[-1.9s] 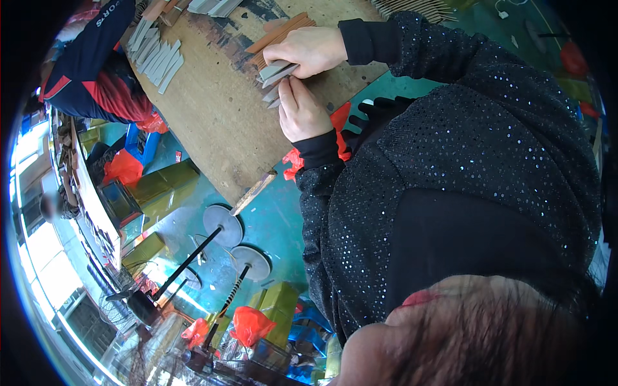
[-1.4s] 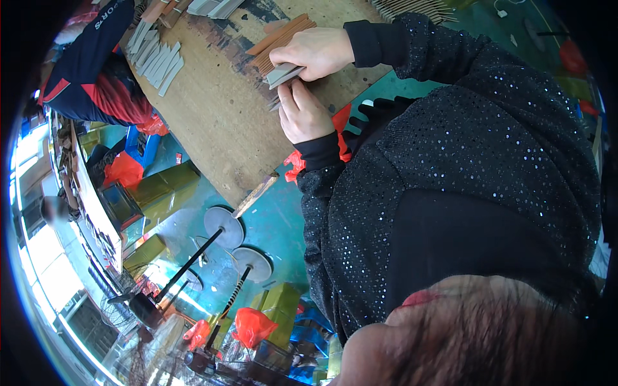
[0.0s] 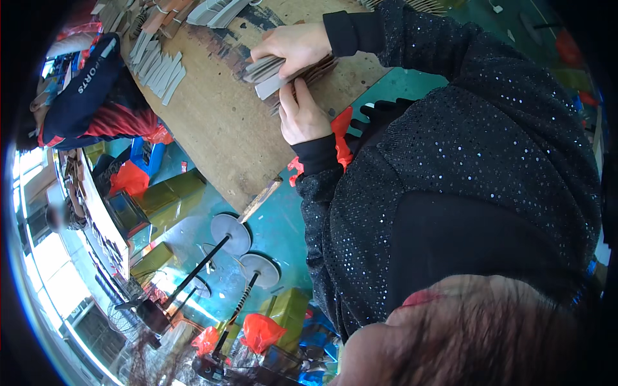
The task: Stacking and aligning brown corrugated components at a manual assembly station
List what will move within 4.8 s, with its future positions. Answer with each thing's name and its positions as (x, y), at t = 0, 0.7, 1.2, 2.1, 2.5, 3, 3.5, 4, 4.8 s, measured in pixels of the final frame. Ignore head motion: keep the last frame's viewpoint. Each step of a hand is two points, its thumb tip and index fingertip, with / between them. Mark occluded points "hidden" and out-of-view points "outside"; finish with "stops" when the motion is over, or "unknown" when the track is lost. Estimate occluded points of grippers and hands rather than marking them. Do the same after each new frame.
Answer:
bunch of grey cardboard strips: (267, 74) (278, 1) (263, 1) (278, 82) (275, 79) (307, 27) (311, 39) (273, 57) (272, 82)
left hand: (305, 97)/(298, 81) (302, 94)/(297, 83) (300, 95)/(295, 83) (304, 97)/(300, 83) (303, 100)/(297, 86) (297, 102)/(286, 78) (298, 98)/(287, 75) (298, 96)/(291, 80) (299, 93)/(288, 80)
right hand: (281, 74)/(259, 63) outside (279, 5)/outside (295, 75)/(281, 68) (293, 71)/(278, 63) (318, 36)/(304, 19) (324, 50)/(310, 35) (294, 56)/(278, 46) (283, 79)/(279, 71)

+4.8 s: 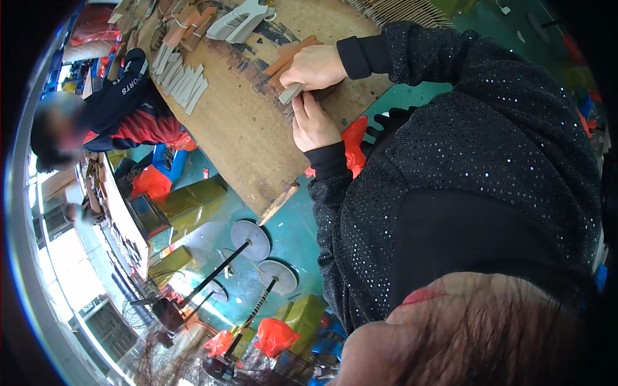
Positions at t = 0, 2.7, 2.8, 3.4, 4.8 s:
bunch of grey cardboard strips: (291, 93) (295, 82) (296, 84) (287, 83) (277, 6)
left hand: (316, 102)/(305, 91) (319, 98)/(309, 84) (319, 99)/(309, 84) (314, 99)/(302, 79) (306, 107)/(296, 86)
right hand: (301, 90)/(297, 82) (306, 82)/(299, 77) (308, 82)/(302, 77) (295, 77)/(291, 74) (279, 19)/(283, 9)

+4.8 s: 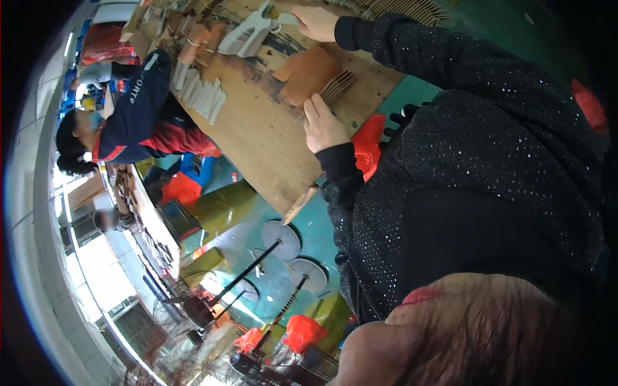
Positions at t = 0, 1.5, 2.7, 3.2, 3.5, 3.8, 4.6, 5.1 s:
bunch of grey cardboard strips: (288, 19) (300, 99) (302, 89) (305, 97) (307, 93) (310, 92) (291, 89) (302, 94)
left hand: (326, 114)/(314, 95) (339, 116)/(325, 99) (338, 113)/(324, 94) (339, 113)/(327, 95) (339, 113)/(326, 96) (338, 112)/(323, 95) stops
right hand: (292, 31)/(295, 22) (307, 101)/(302, 97) (316, 93)/(309, 83) (316, 95)/(309, 87) (317, 93)/(311, 86) (322, 89)/(316, 83) (303, 87)/(291, 78) (313, 90)/(301, 87)

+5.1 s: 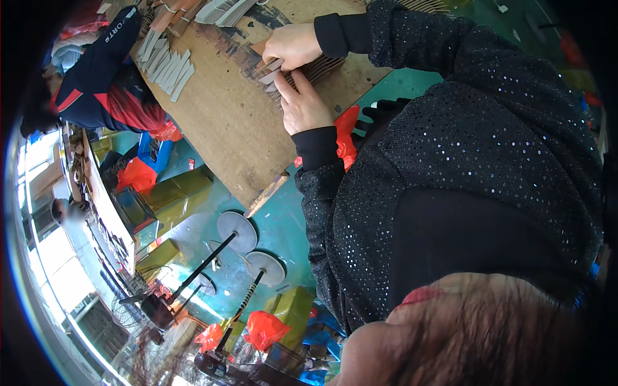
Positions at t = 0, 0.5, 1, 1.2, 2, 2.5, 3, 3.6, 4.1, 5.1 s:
bunch of grey cardboard strips: (271, 71) (271, 34) (298, 23) (268, 42) (270, 79) (276, 70) (321, 24) (281, 28) (277, 61) (301, 7)
right hand: (285, 67)/(271, 64) (278, 42)/(272, 33) (300, 19)/(307, 15) (276, 41)/(275, 33) (277, 71)/(274, 65) (291, 65)/(281, 62) (291, 10)/(291, 21) (274, 36)/(272, 31) (285, 65)/(280, 61) (295, 17)/(294, 2)

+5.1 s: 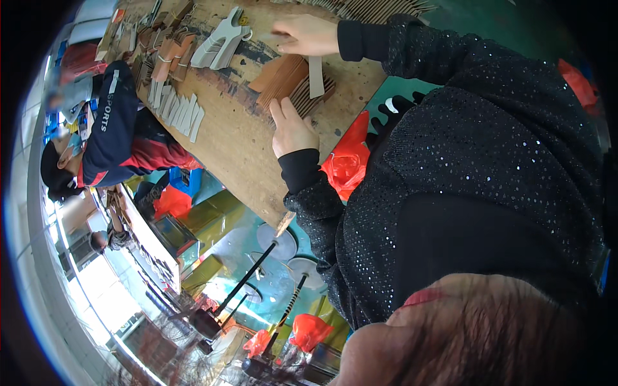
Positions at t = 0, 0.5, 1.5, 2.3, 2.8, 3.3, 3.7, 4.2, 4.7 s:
bunch of grey cardboard strips: (282, 37) (319, 59) (279, 95) (270, 90) (282, 91) (269, 103) (273, 105) hidden hidden
right hand: (280, 48)/(275, 33) (334, 60)/(319, 55) (289, 85)/(286, 86) (286, 85)/(280, 83) (291, 85)/(286, 83) (279, 95)/(272, 96) (285, 92)/(284, 95) (281, 90)/(281, 90) (239, 38)/(220, 38)

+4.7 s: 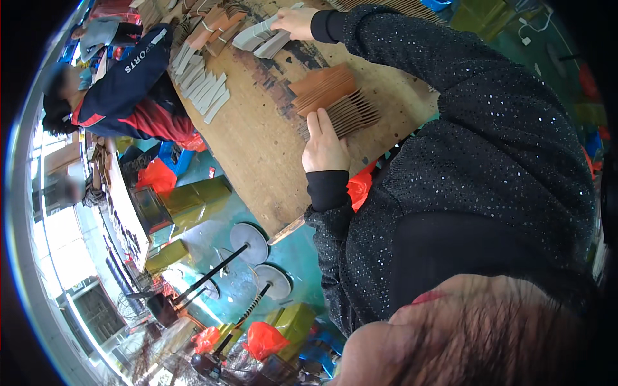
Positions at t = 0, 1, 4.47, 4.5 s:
bunch of grey cardboard strips: hidden (245, 119) (323, 51) (324, 50)
right hand: (288, 33)/(270, 26) (251, 111)/(236, 103) (328, 64)/(328, 63) (330, 64)/(330, 63)

